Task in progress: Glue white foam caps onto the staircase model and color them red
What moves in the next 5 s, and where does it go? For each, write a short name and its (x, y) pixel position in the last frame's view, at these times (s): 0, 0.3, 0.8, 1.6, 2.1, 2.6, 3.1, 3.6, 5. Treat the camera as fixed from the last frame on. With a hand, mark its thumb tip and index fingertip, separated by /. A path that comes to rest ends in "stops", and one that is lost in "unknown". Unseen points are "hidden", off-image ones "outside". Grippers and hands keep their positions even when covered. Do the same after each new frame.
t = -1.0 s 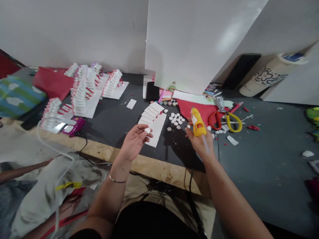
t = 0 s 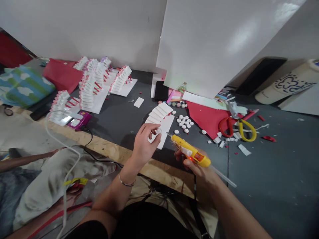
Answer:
white foam cap: (159, 131) (161, 131) (164, 134) (163, 134) (160, 133) (138, 123) (140, 132) (141, 133) (140, 137)
left hand: (159, 135)/(161, 128) (163, 133)/(161, 131) (166, 136)/(164, 134) (165, 136)/(163, 135) (162, 134)/(160, 133) (140, 126)/(137, 124) (140, 134)/(140, 132) (141, 133)/(142, 133) (138, 133)/(138, 136)
right hand: (184, 162)/(176, 157) (186, 164)/(179, 160) (180, 162)/(184, 165) (174, 160)/(185, 165) (174, 159)/(185, 164) (179, 155)/(180, 153) (173, 155)/(177, 152) (171, 156)/(178, 155) (176, 154)/(175, 151)

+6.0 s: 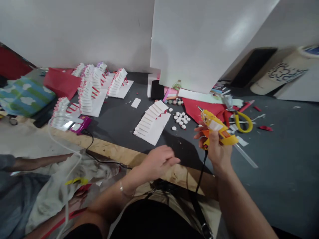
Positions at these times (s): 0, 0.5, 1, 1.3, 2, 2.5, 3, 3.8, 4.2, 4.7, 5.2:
yellow hot glue gun: (216, 129) (229, 123) (212, 130) (191, 139) (189, 141) (189, 141) (212, 144) (228, 134) (227, 134) stops
white foam cap: hidden hidden (176, 125) (168, 119) (169, 122) (169, 121) (168, 120) (139, 124) stops
left hand: (176, 159)/(173, 166) (172, 129)/(175, 126) (178, 127)/(176, 124) (169, 122)/(168, 119) (170, 123)/(169, 122) (170, 123)/(169, 121) (171, 122)/(167, 121) (140, 126)/(140, 125) stops
right hand: (212, 129)/(200, 126) (227, 123)/(209, 123) (206, 130)/(193, 129) (185, 147)/(179, 146) (180, 146)/(186, 152) (178, 144)/(187, 151) (195, 146)/(191, 145) (216, 134)/(208, 138) stops

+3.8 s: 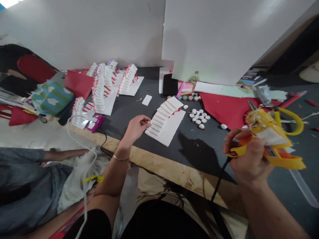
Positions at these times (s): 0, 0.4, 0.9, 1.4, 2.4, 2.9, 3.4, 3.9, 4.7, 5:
yellow hot glue gun: (269, 138) (267, 138) (267, 138) (265, 138) (269, 135) (265, 129) (215, 140) stops
white foam cap: hidden hidden hidden hidden hidden (201, 123) (189, 113) (192, 114) stops
left hand: (151, 125)/(151, 123) (151, 125)/(151, 124) (149, 125)/(150, 124) (151, 125)/(150, 124) (194, 137)/(196, 135) (201, 123)/(203, 124) (191, 113)/(190, 111) (193, 115)/(193, 112) stops
right hand: (250, 138)/(235, 141) (248, 138)/(233, 142) (250, 139)/(233, 141) (249, 139)/(232, 141) (255, 135)/(233, 138) (255, 128)/(232, 133) (202, 144)/(199, 145) (202, 143)/(204, 149) (199, 142)/(207, 150) (199, 142)/(208, 150)

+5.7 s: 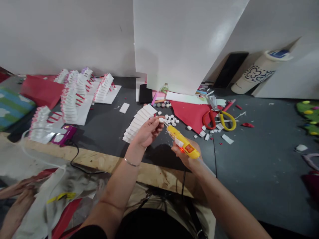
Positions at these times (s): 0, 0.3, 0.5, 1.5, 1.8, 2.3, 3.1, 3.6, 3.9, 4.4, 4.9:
yellow hot glue gun: (183, 142) (202, 140) (213, 138) (205, 136) (205, 136) (206, 136) (208, 136) (213, 132) (215, 130) (213, 130) (200, 129)
white foam cap: (161, 120) (163, 121) (157, 120) (131, 127) (131, 126) (132, 127) (131, 126) hidden hidden hidden hidden
left hand: (161, 119)/(162, 120) (165, 122)/(164, 121) (158, 121)/(155, 119) (130, 129)/(130, 127) (131, 129)/(131, 128) (131, 129)/(130, 129) (128, 127)/(129, 127) (166, 134)/(167, 133) (166, 127)/(169, 127) (167, 123)/(168, 121) (169, 126)/(170, 126)
right hand: (170, 146)/(176, 151) (187, 141)/(186, 145) (198, 137)/(194, 141) (193, 137)/(189, 143) (193, 137)/(188, 143) (194, 137)/(189, 142) (196, 137)/(189, 143) (204, 132)/(195, 138) (206, 130)/(196, 135) (205, 130)/(195, 135) (184, 131)/(185, 131)

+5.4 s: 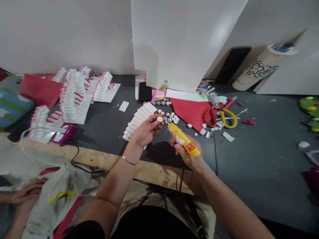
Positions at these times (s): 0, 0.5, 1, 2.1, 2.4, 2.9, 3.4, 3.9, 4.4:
yellow hot glue gun: (183, 139) (179, 141) (180, 140) (194, 128) (192, 133) (188, 140) stops
white foam staircase model: (140, 121) (140, 121) (140, 121) (168, 130) stops
white foam cap: (160, 119) (162, 122) (162, 122) (154, 116) (156, 113) (170, 121) stops
left hand: (162, 122)/(160, 118) (165, 125)/(162, 121) (165, 125)/(162, 122) (154, 116)/(152, 117) (159, 115)/(155, 114) (172, 124)/(169, 121) (171, 123)/(167, 121) stops
right hand: (173, 145)/(172, 144) (165, 148)/(175, 150) (166, 145)/(177, 150) (183, 131)/(184, 140) (180, 136)/(183, 142) (174, 143)/(183, 149) stops

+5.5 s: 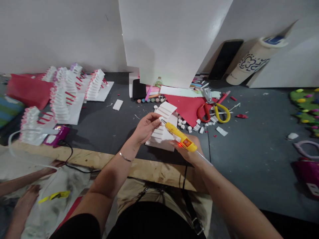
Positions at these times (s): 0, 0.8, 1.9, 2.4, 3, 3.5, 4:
yellow hot glue gun: (180, 137) (191, 132) (192, 132) (193, 132) (214, 122) (217, 121) (211, 125)
white foam cap: (161, 119) (151, 121) (151, 122) (152, 122) hidden hidden hidden
left hand: (162, 121)/(159, 119) (150, 124)/(151, 121) (151, 125)/(152, 124) (152, 124)/(150, 121) (163, 126)/(164, 127) (180, 124)/(180, 124) (179, 122)/(177, 120)
right hand: (167, 141)/(179, 147) (178, 134)/(180, 138) (179, 134)/(181, 139) (179, 134)/(180, 139) (205, 122)/(197, 130) (208, 120)/(199, 129) (202, 125)/(192, 134)

